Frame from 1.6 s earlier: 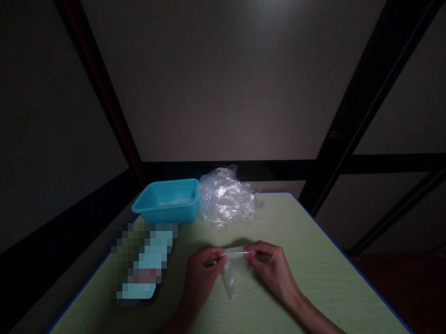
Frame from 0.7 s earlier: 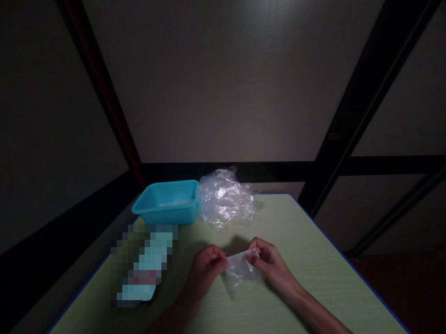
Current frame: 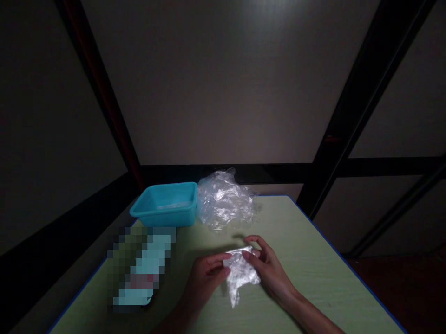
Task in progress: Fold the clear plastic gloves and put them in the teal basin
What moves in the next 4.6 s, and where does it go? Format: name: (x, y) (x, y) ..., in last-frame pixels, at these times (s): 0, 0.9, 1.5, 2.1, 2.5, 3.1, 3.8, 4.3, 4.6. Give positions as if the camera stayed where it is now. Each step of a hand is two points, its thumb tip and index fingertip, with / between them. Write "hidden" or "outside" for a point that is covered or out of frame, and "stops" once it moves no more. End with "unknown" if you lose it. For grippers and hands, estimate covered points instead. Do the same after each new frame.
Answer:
clear plastic glove: (240, 269) (239, 269) (236, 264) (234, 264) (232, 267) (234, 265) (234, 264) (236, 261) (231, 254)
left hand: (234, 271)/(232, 258) (230, 273)/(231, 254) (235, 280)/(233, 256) (232, 272)/(228, 244) (226, 264)/(226, 242) (224, 268)/(226, 247) (225, 272)/(222, 239) (201, 236)/(198, 227) (178, 224)/(173, 219)
right hand: (242, 253)/(244, 243) (241, 268)/(233, 247) (242, 264)/(237, 238) (236, 280)/(229, 253) (236, 283)/(228, 255) (238, 280)/(229, 251) (236, 282)/(229, 247) (236, 275)/(230, 244) (234, 266)/(229, 239)

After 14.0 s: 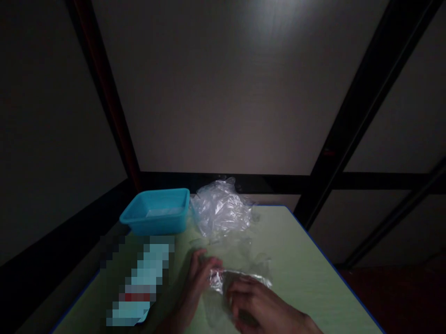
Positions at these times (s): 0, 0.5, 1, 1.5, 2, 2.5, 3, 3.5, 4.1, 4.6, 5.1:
clear plastic glove: (233, 274) (228, 290) (238, 282) (242, 283) (247, 290) (249, 302) (249, 302) (244, 302) (244, 302) (246, 305) (246, 297)
right hand: (238, 319)/(234, 322) (245, 295)/(235, 263) (260, 270)/(256, 255) (259, 261)/(262, 240) (272, 244)/(277, 231) (243, 277)/(231, 256) (250, 268)/(246, 246) outside/(224, 285) outside/(231, 283) outside/(239, 297) outside

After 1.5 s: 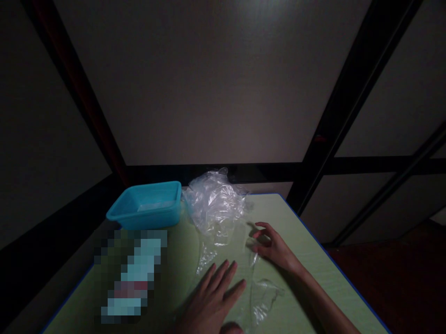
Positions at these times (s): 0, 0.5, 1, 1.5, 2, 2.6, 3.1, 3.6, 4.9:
clear plastic glove: (236, 269) (241, 276) (243, 286) (243, 286) (238, 287) (238, 287) (240, 289) (239, 282) (240, 300)
left hand: outside/(247, 284) (229, 328)/(251, 306) (226, 322)/(236, 272) (222, 306)/(230, 266) (224, 304)/(231, 267) (226, 326)/(230, 266) (227, 331)/(228, 265) (208, 296)/(218, 293) (212, 261)/(207, 268)
right hand: (251, 247)/(255, 228) (264, 231)/(270, 218) (236, 264)/(224, 245) (244, 255)/(240, 234) (236, 318)/(218, 273) outside/(225, 270) outside/(233, 283) outside (255, 233)/(259, 236)

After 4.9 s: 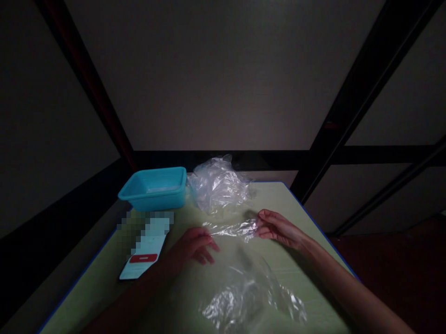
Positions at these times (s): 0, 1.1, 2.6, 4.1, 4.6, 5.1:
clear plastic glove: (240, 271) (237, 261) (238, 258) (237, 265) (235, 265) (234, 269)
left hand: (216, 238)/(211, 244) (216, 267)/(226, 240) (215, 262)/(225, 237) (220, 270)/(229, 240) (221, 276)/(228, 240) (228, 286)/(231, 245)
right hand: (256, 215)/(260, 218) (253, 263)/(257, 255) (263, 249)/(264, 261) (240, 272)/(230, 253) (237, 312)/(225, 251) (240, 291)/(227, 246)

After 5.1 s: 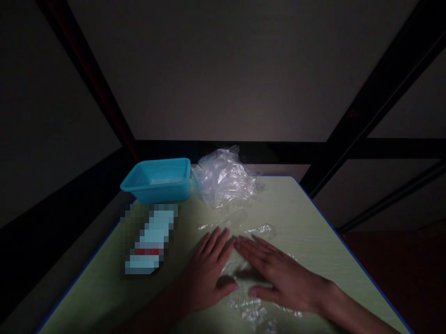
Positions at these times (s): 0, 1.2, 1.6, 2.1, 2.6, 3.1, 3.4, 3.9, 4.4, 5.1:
clear plastic glove: (240, 266) (237, 264) (237, 261) (239, 265) (238, 264) (238, 265) (239, 265) (241, 259) (247, 261) (249, 261)
left hand: (234, 282)/(236, 241) (203, 237)/(202, 219) (210, 227)/(217, 215) (211, 229)/(219, 224) (207, 230)/(220, 230) (207, 229)/(219, 229) (206, 228)/(218, 229) (206, 226)/(217, 223) (226, 261)/(240, 259) (238, 299)/(250, 296)
right hand: (247, 291)/(233, 243) (242, 220)/(237, 206) (242, 212)/(235, 201) (243, 225)/(238, 216) (239, 242)/(231, 234) (248, 251)/(236, 235) (261, 242)/(250, 229) (261, 236)/(249, 222) (283, 308)/(274, 304) (294, 298)/(279, 301)

